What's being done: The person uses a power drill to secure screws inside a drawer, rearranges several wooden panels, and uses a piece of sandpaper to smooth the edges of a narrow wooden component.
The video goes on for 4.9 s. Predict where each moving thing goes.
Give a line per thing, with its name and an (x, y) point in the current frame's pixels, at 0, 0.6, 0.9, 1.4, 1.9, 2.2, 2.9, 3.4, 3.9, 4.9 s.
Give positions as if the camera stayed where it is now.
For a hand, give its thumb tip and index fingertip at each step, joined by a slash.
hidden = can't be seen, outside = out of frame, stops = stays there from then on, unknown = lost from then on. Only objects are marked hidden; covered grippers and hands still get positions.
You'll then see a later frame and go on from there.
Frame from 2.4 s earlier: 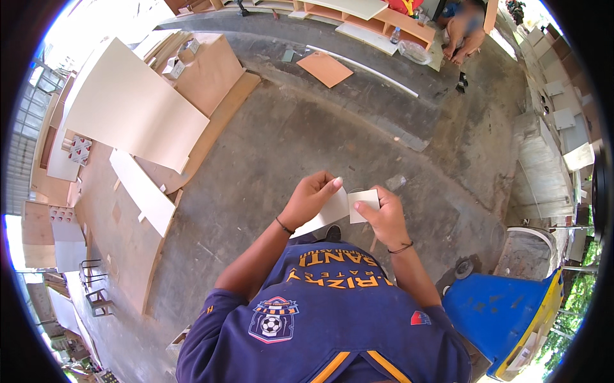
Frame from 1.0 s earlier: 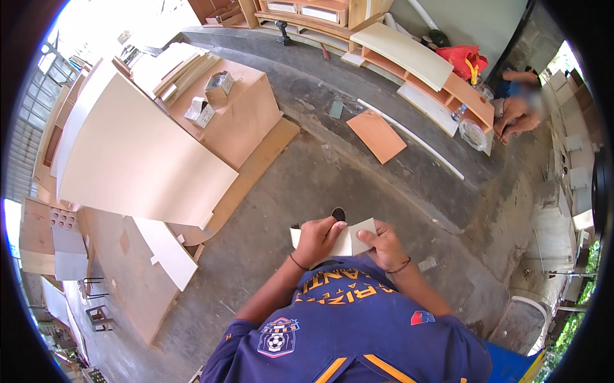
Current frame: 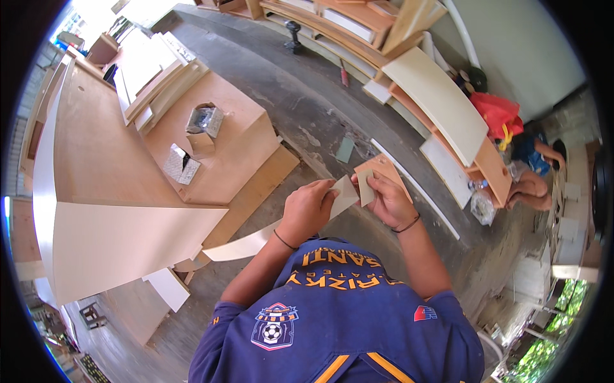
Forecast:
long laminate strip, cream and brown: (264, 237) (278, 168) (291, 146) (318, 59) (290, 35) (285, 20) (257, 6) (258, 4) (264, 8) (215, 24)
stack of small laminate pieces: (366, 188) (315, 129) (356, 51) outside outside outside outside outside outside outside
left hand: (334, 192)/(332, 183) (306, 104)/(309, 106) (276, 58)/(286, 67) outside outside outside outside outside outside outside
right hand: (369, 176)/(356, 175) (318, 124)/(310, 124) (357, 48)/(355, 44) outside outside outside outside outside outside outside

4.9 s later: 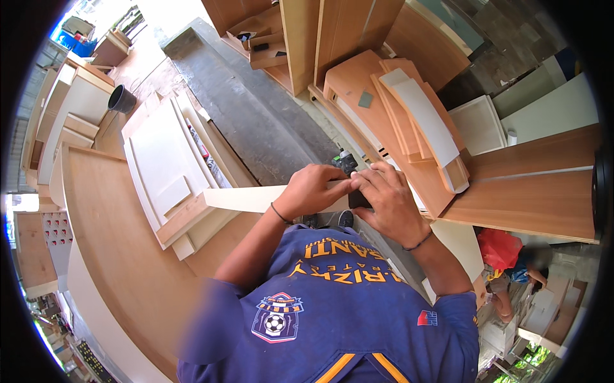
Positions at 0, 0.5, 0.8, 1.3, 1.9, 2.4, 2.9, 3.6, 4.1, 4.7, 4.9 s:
long laminate strip, cream and brown: (267, 198) (272, 199) (318, 224) (315, 194) (303, 138) (311, 140) (305, 146) stops
stack of small laminate pieces: (358, 198) (361, 209) (362, 223) (394, 192) (392, 177) (371, 198) (351, 192) (319, 144) (298, 153) (301, 162) (303, 160)
folded green sandpaper: (366, 99) (366, 99) (366, 99) (366, 99) (366, 99) (366, 99) (366, 100) (312, 132) (292, 150) (293, 164) (292, 168)
left hand: (353, 186)/(342, 181) (349, 209)/(344, 198) (352, 221)/(344, 216) (334, 166)/(328, 166) (292, 105)/(290, 108) (303, 101)/(296, 100) (370, 112)/(365, 98) (309, 140)/(315, 135) (296, 161)/(295, 150) (294, 171)/(296, 160) (292, 168)/(295, 158)
right hand: (359, 207)/(356, 175) (361, 208)/(357, 202) (368, 219)/(362, 212) (405, 191)/(401, 181) (397, 173)/(393, 160) (376, 195)/(375, 189) (354, 191)/(355, 183) (323, 142)/(323, 132) (301, 153)/(300, 143) (304, 161)/(303, 151) (304, 159)/(303, 150)

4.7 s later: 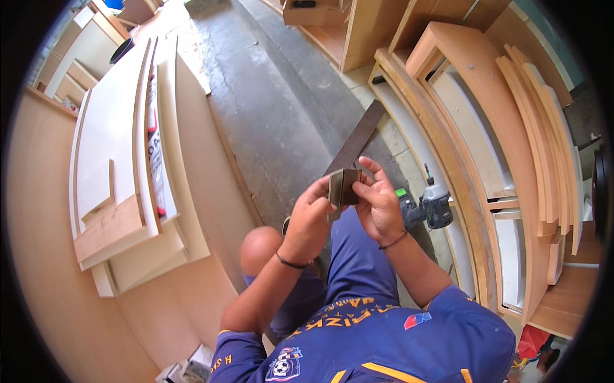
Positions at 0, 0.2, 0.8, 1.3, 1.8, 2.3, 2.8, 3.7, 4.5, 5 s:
stack of small laminate pieces: (351, 186) (355, 183) (343, 195) (348, 220) (350, 228) (344, 225) (346, 227) (341, 231) (348, 237) (355, 211)
folded green sandpaper: (336, 188) (330, 197) (325, 207) (330, 232) (333, 231) (326, 229) (328, 231) (324, 235) (326, 235) (320, 231)
left hand: (331, 204)/(342, 177) (329, 196)/(339, 172) (329, 199)/(337, 191) (341, 229)/(337, 208) (347, 235)/(340, 205) (340, 234)/(326, 203) (341, 235)/(331, 206) (333, 237)/(329, 212) (337, 242)/(328, 207) (317, 234)/(316, 218)
right hand: (359, 184)/(360, 160) (361, 180)/(359, 158) (351, 195)/(350, 174) (353, 216)/(351, 210) (354, 221)/(357, 220) (350, 219)/(348, 215) (351, 222)/(344, 211) (347, 227)/(350, 214) (357, 232)/(367, 219) (363, 214)/(373, 201)

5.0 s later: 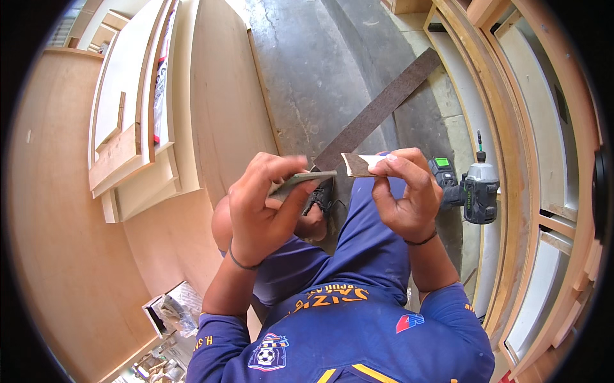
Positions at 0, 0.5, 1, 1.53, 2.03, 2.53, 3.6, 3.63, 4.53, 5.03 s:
stack of small laminate pieces: (364, 166) (362, 172) (366, 185) (362, 191) (351, 189) (354, 181) (361, 173) (363, 173) (358, 185) (366, 188)
folded green sandpaper: (302, 182) (318, 178) (320, 176) (315, 190) (325, 193) (329, 185) (309, 169) (308, 169) (302, 169) (307, 173)
left hand: (305, 186)/(303, 163) (314, 192)/(327, 177) (340, 191)/(343, 179) (320, 196)/(326, 185) (312, 198)/(319, 184) (310, 184)/(320, 179) (315, 173)/(324, 161) (317, 176)/(325, 163) (333, 180)/(332, 162) (338, 185)/(339, 168)
right hand: (378, 173)/(389, 155) (375, 177)/(376, 148) (372, 188)/(374, 161) (363, 195)/(364, 184) (362, 195)/(359, 182) (364, 191)/(357, 180) (372, 181)/(358, 169) (372, 180)/(358, 169) (364, 186)/(351, 178) (367, 188)/(357, 180)

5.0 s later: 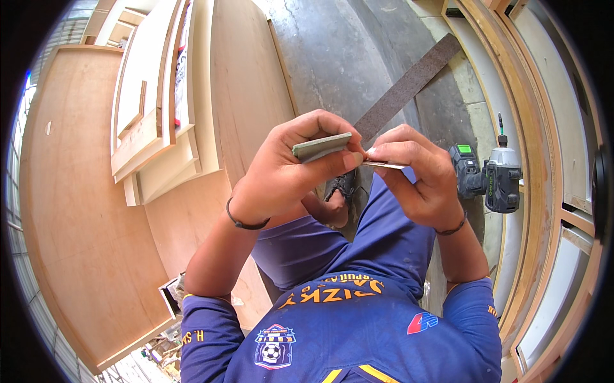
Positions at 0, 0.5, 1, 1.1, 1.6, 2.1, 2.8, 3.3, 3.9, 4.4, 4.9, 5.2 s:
stack of small laminate pieces: (382, 164) (379, 164) (382, 147) (378, 151) (372, 152) (372, 146) (382, 145) (384, 147) (395, 174) (391, 166) (383, 149) (382, 141)
folded green sandpaper: (321, 146) (325, 150) (331, 147) (340, 152) (349, 154) (350, 148) (338, 147) (337, 152) (360, 175) (345, 167) (347, 155) (350, 145)
left hand: (352, 160)/(354, 142) (346, 158)/(346, 142) (319, 153)/(330, 139) (322, 155)/(336, 142) (326, 159)/(338, 149) (325, 154)/(333, 146) (333, 155)/(334, 145) (332, 160)/(334, 149) (344, 187)/(357, 162) (340, 186)/(359, 151) (336, 160)/(355, 141) (333, 147)/(352, 137)
right hand: (384, 165)/(372, 154) (386, 164)/(376, 156) (399, 148)/(388, 138) (398, 150)/(389, 142) (394, 154)/(385, 144) (393, 148)/(381, 140) (396, 150)/(381, 137) (398, 151)/(383, 139) (397, 188)/(402, 173) (386, 184)/(399, 164) (403, 153)/(396, 143) (404, 140)/(392, 133)

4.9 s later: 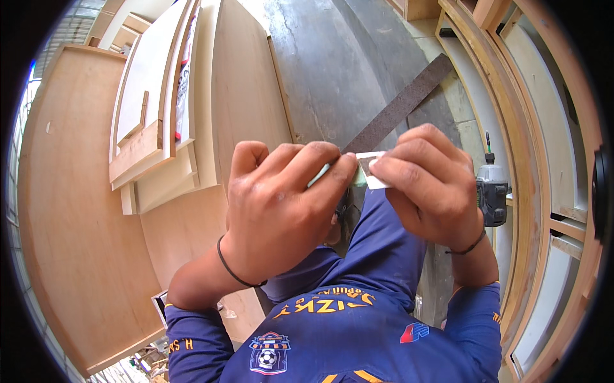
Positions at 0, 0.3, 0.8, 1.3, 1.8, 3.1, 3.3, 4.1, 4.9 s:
stack of small laminate pieces: (373, 169) (372, 162) (370, 155) (370, 153) (367, 157) (370, 147) (370, 147) (384, 259) (357, 250)
folded green sandpaper: (341, 175) (343, 166) (343, 156) (330, 156) (324, 161) (304, 159) (305, 159) (312, 243) (303, 235)
left hand: (330, 180)/(347, 163) (328, 168)/(346, 159) (325, 164)/(336, 154) (338, 167)/(320, 160) (329, 169)/(317, 161) (331, 172)/(313, 162) (332, 174)/(314, 161) (315, 220)/(317, 244) (298, 238)/(303, 225)
right hand: (392, 174)/(385, 164) (393, 161)/(381, 155) (390, 155)/(378, 149) (386, 156)/(368, 147) (386, 160)/(368, 152) (375, 158)/(364, 142) (376, 160)/(362, 142) (388, 282)/(385, 288) (368, 275)/(366, 279)

